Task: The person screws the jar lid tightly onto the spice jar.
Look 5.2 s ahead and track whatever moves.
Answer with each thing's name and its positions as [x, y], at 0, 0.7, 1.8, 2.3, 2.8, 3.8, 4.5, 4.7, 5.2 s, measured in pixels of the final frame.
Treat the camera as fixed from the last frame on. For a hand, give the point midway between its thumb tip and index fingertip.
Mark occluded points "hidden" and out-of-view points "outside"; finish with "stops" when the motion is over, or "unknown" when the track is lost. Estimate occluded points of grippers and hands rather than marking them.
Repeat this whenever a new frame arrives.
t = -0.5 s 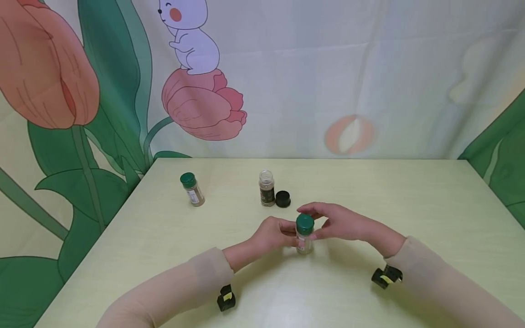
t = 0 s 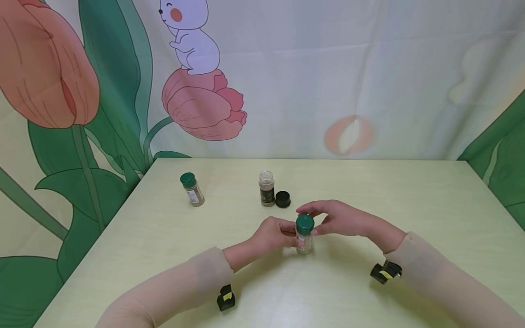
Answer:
right hand: [293, 217] [293, 221] [293, 222] [294, 223] [294, 219] [292, 221] [297, 219] [304, 223] [312, 230]

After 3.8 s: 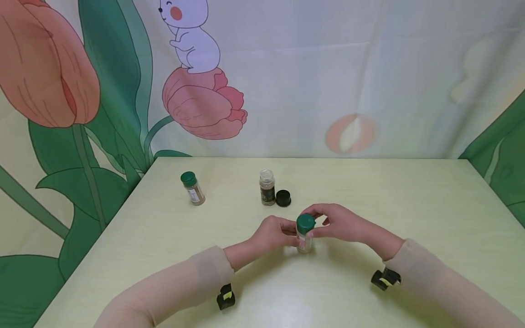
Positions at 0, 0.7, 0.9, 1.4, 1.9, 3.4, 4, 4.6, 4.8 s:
clear spice jar with white label: [304, 241] [305, 240] [305, 240] [304, 240] [298, 239] [262, 225] [251, 216] [245, 211] [243, 208]
green jar lid: [305, 221] [305, 222] [305, 222] [304, 222] [298, 221] [259, 208] [248, 200] [241, 195] [239, 192]
left hand: [294, 228] [295, 228] [295, 228] [293, 228] [289, 227] [254, 216] [246, 209] [240, 203] [238, 201]
right hand: [293, 221] [297, 218] [304, 222] [313, 229] [314, 233] stops

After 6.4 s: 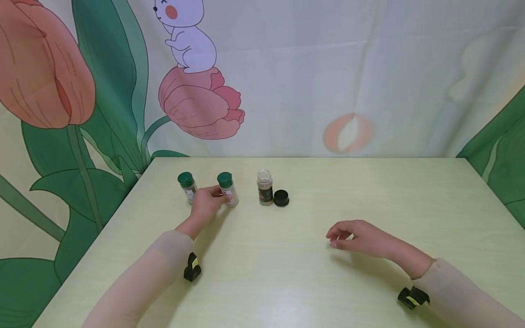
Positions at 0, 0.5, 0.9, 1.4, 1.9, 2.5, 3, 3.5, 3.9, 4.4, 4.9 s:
left hand: [226, 188] [224, 189] [222, 189] [222, 189] [226, 207] [253, 193] [259, 183] stops
right hand: [315, 234] [315, 234] [315, 234] [315, 234] [315, 234] [316, 231] [299, 208] [284, 193] [278, 190] [275, 192] [275, 194]

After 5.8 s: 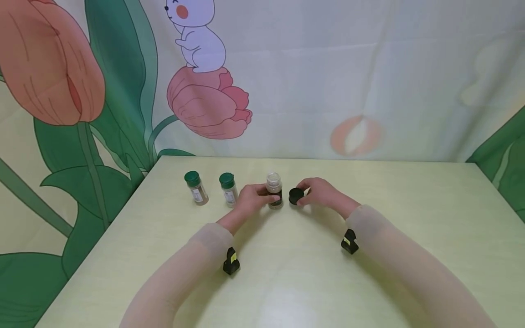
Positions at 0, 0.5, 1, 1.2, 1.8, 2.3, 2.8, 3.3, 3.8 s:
clear spice jar with black label: [274, 190] [276, 193] [279, 198] [281, 200] [288, 208] [292, 216] [296, 224] [301, 233] [307, 239]
black jar lid: [296, 196] [302, 198] [305, 200] [308, 201] [313, 203] [319, 212] [326, 219] [330, 226] [333, 230]
left hand: [270, 188] [272, 191] [274, 196] [275, 198] [281, 206] [285, 212] [289, 219] [293, 228] [299, 232]
right hand: [288, 193] [293, 195] [296, 197] [298, 198] [303, 200] [307, 208] [313, 215] [317, 221] [319, 224]

